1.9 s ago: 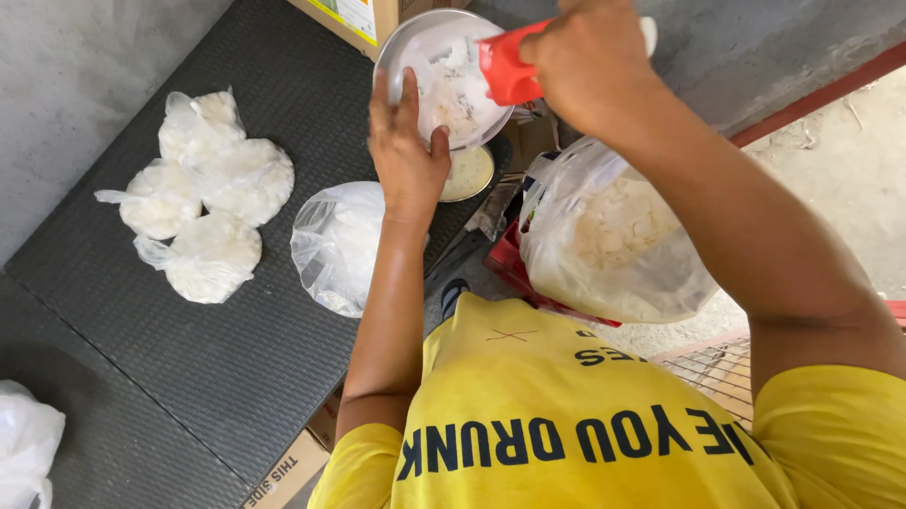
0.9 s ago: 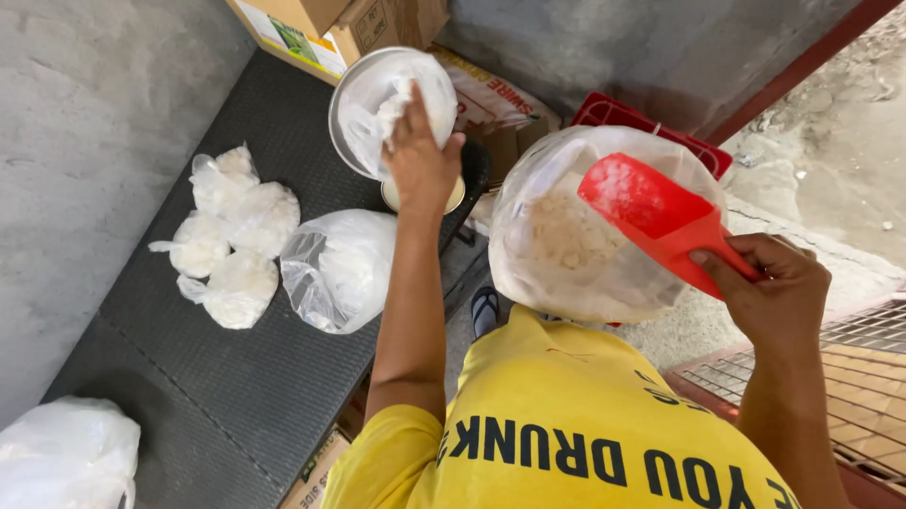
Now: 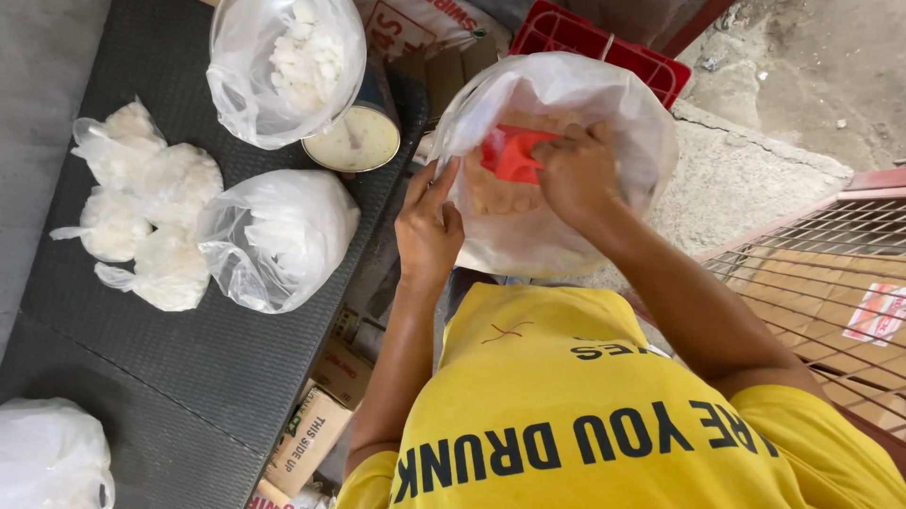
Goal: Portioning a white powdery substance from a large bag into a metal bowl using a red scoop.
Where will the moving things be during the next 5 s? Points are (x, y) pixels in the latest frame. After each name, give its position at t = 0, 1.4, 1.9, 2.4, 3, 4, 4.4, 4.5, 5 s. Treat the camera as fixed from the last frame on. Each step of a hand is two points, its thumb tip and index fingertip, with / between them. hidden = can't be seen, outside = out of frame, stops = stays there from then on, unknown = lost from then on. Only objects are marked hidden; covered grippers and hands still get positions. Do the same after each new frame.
red plastic scoop: (521, 153) (507, 164) (553, 189) (467, 135) (290, 117) (277, 119) (307, 97) (305, 95) (316, 81)
clear plastic liner bag: (286, 68) (286, 68) (286, 68) (286, 68) (301, 104) (310, 110) (300, 106) (297, 107) (270, 94)
left hand: (444, 203)/(454, 158) (450, 203)/(459, 158) (447, 188)/(450, 153) (282, 177)/(259, 140) (265, 180)/(229, 145) (285, 183)/(237, 141) (295, 180)/(239, 139) (296, 179)/(236, 139) (283, 176)/(211, 144)
right hand: (544, 165)/(540, 159) (527, 177)/(524, 163) (591, 221)/(607, 209) (527, 153)/(549, 137) (322, 103)/(320, 105) (314, 102)/(323, 107) (346, 91)/(354, 93) (354, 90)/(370, 98) (380, 97)/(378, 81)

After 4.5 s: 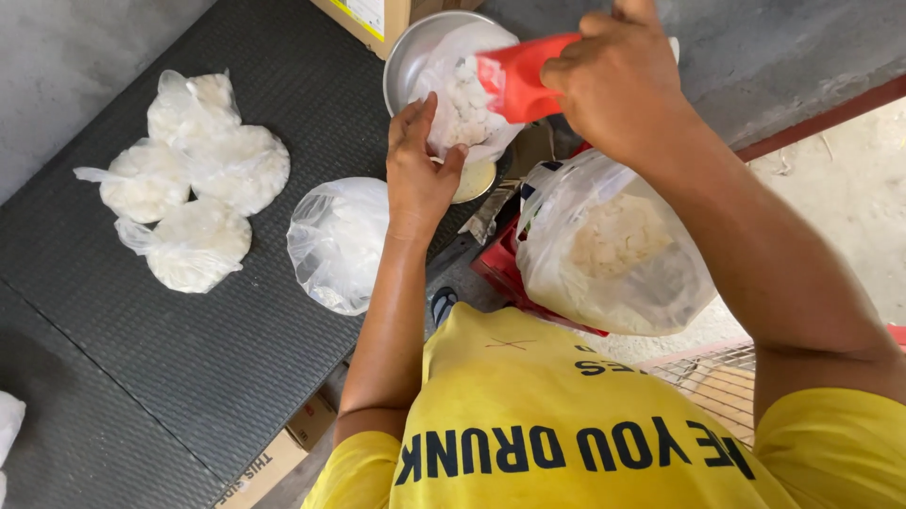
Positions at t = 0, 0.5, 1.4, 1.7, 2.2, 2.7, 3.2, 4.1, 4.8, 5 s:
red plastic scoop: (527, 79) (556, 71) (657, 229) (632, 228) (605, 223) (613, 212) (625, 224) (652, 167) (499, 53) (498, 45)
clear plastic liner bag: (464, 91) (453, 70) stops
left hand: (458, 149)/(431, 94) (459, 141)/(428, 88) (565, 221)/(586, 174) (566, 220)/(588, 171) (564, 221)/(590, 168) (567, 227)/(596, 175) (570, 230)/(598, 180) (472, 147)/(473, 106) (431, 112)/(425, 64) (429, 112)/(423, 62)
right hand: (572, 91)/(585, 102) (603, 104)/(612, 90) (678, 236)/(675, 238) (654, 232)/(655, 237) (624, 242)/(622, 231) (629, 233)/(629, 223) (642, 245)/(649, 235) (701, 198)/(719, 194) (530, 61)/(530, 58) (534, 51)/(531, 47)

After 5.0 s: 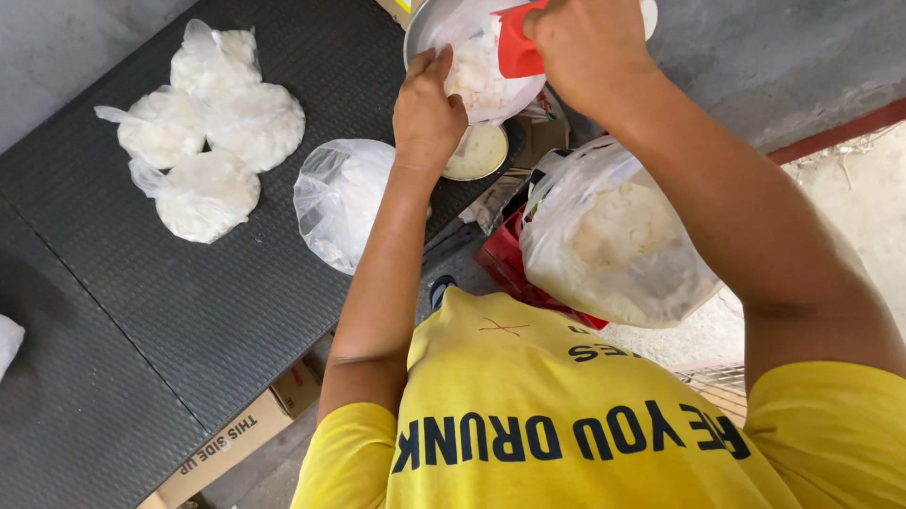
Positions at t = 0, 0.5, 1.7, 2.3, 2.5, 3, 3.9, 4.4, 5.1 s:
red plastic scoop: (522, 40) (528, 51) (536, 60) (508, 62) (516, 52) (553, 76) (646, 245) (673, 231) (628, 225)
large white plastic bag of powder: (620, 235) (620, 235) (620, 235) (620, 235) (620, 235) (620, 235) (614, 239) (648, 245) (623, 233)
clear plastic liner bag: (481, 62) (485, 64) (475, 66) (475, 66) (476, 70) (448, 47) stops
left hand: (446, 99)/(446, 49) (454, 104)/(447, 47) (452, 108)/(433, 58) (449, 107)/(427, 48) (448, 111)/(425, 55) (463, 132)/(431, 67) (552, 242)/(544, 193) (612, 225)/(632, 193) (563, 229)/(564, 193)
right hand: (556, 50)/(554, 46) (560, 43)/(555, 43) (573, 70)/(566, 64) (537, 69)/(525, 56) (556, 63)/(548, 60) (590, 99)/(590, 93) (669, 260)/(664, 254) (689, 259)/(690, 252) (640, 243)/(638, 242)

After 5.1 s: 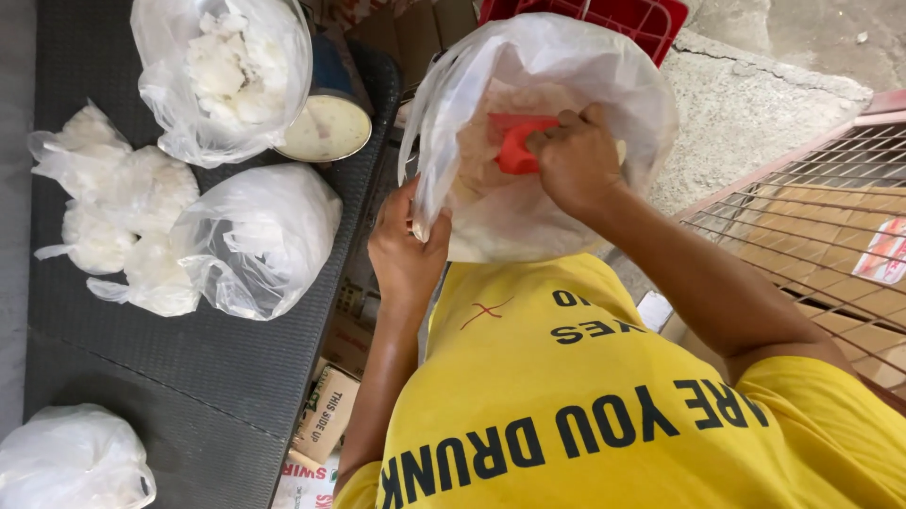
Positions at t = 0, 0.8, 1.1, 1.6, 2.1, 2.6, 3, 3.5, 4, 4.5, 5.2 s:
red plastic scoop: (524, 144) (510, 160) (524, 171) (526, 142) (247, 78) (186, 97) (220, 110) (199, 115) (251, 73) (525, 67) (529, 123)
large white plastic bag of powder: (538, 139) (536, 137) (526, 159) stops
clear plastic liner bag: (222, 73) (222, 73) (222, 73) (222, 73) (222, 73) (229, 103) (231, 117) (230, 122) (204, 116) (190, 111) (190, 111)
left hand: (442, 211)/(419, 178) (451, 207)/(427, 173) (442, 196)/(412, 152) (370, 196)/(342, 157) (211, 172)/(180, 144) (213, 167)/(148, 129) (210, 171)/(149, 124) (214, 182)/(153, 135) (221, 174)/(121, 127) (325, 164)/(297, 123) (435, 153)/(455, 110)
right hand: (545, 156)/(544, 155) (538, 174)/(532, 163) (558, 190)/(568, 174) (583, 177)/(597, 167) (306, 78)/(300, 49) (225, 93)/(238, 88) (241, 91)/(251, 95) (238, 112)/(245, 109) (330, 83)/(318, 67) (580, 100)/(592, 91) (533, 157)/(540, 151)

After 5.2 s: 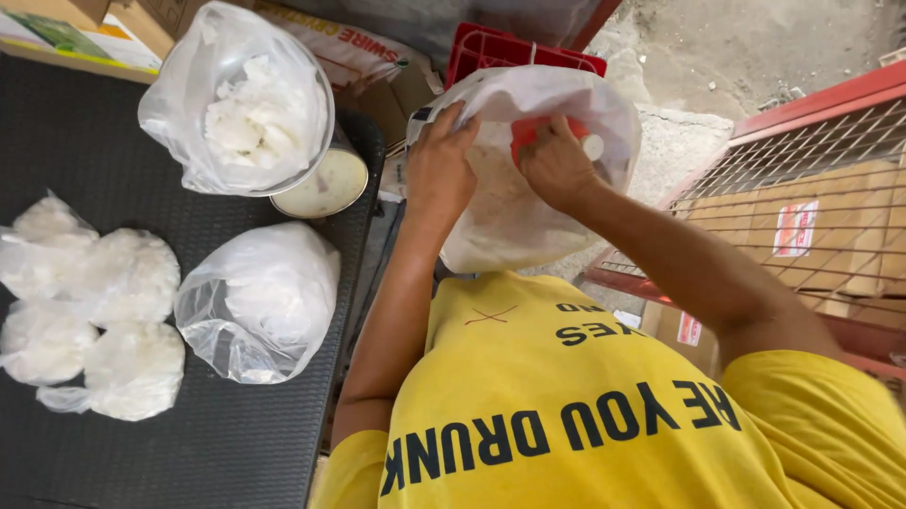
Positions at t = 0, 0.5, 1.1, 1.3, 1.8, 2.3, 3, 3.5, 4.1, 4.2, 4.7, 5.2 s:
red plastic scoop: (535, 136) (532, 156) (523, 168) (503, 171) (529, 185) (515, 109) (284, 90) (290, 93) (275, 95) (289, 81) (365, 66) (569, 156)
clear plastic liner bag: (238, 105) (238, 105) (238, 105) (238, 105) (238, 105) (238, 105) (265, 114) (270, 114) (272, 109) (273, 106) (248, 104) (248, 104)
left hand: (456, 157)/(476, 119) (453, 162)/(475, 120) (460, 162)/(481, 123) (459, 164)/(480, 121) (449, 162)/(468, 121) (322, 149)/(288, 102) (266, 175)/(214, 134) (271, 177)/(207, 125) (279, 177)/(211, 123) (283, 179)/(208, 128) (308, 159)/(249, 123) (453, 184)/(458, 155)
right hand: (540, 166)/(546, 161) (557, 166)/(555, 168) (543, 180)/(541, 173) (518, 187)/(525, 174) (553, 208)/(568, 195) (573, 133)/(589, 123) (318, 88)/(300, 70) (323, 77)/(312, 73) (306, 79)/(287, 79) (326, 66)/(317, 61) (421, 78)/(431, 52) (614, 172)/(624, 162)

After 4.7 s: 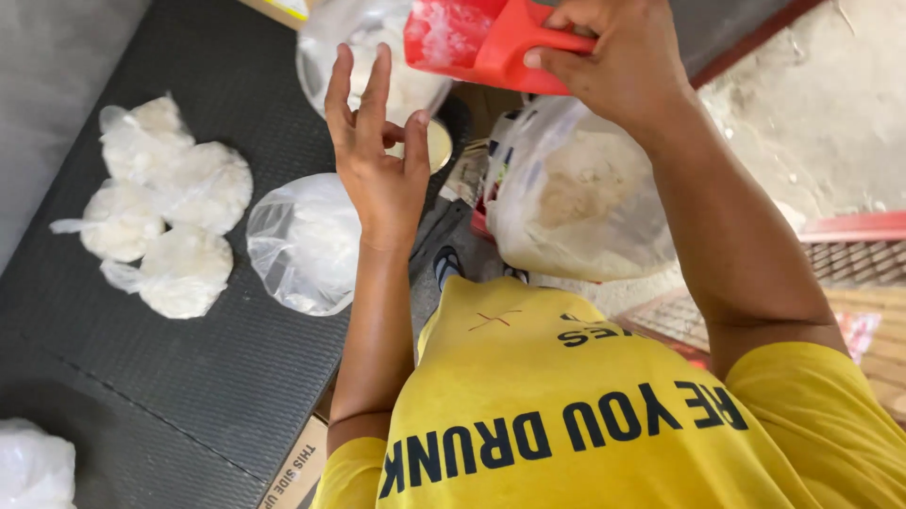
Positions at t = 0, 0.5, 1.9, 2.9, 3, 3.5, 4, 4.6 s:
red plastic scoop: (493, 40) (652, 176) (588, 188) (402, 53) (382, 50) (401, 47) (406, 45) (414, 36)
clear plastic liner bag: (371, 59) (371, 59) (371, 59) (371, 59) (371, 59) (366, 78) (361, 73) (351, 68)
left hand: (417, 112)/(386, 61) (531, 176)/(547, 148) (521, 178)/(536, 145) (349, 123)/(335, 81) (352, 128)/(327, 85) (343, 121)/(308, 72) (349, 116)/(313, 74) (362, 114)/(322, 67)
right hand: (541, 64)/(559, 41) (694, 203)/(706, 195) (609, 211)/(622, 199) (437, 59)/(439, 34) (418, 51)/(406, 37) (425, 35)/(415, 26) (437, 46)/(426, 38) (475, 45)/(464, 32)

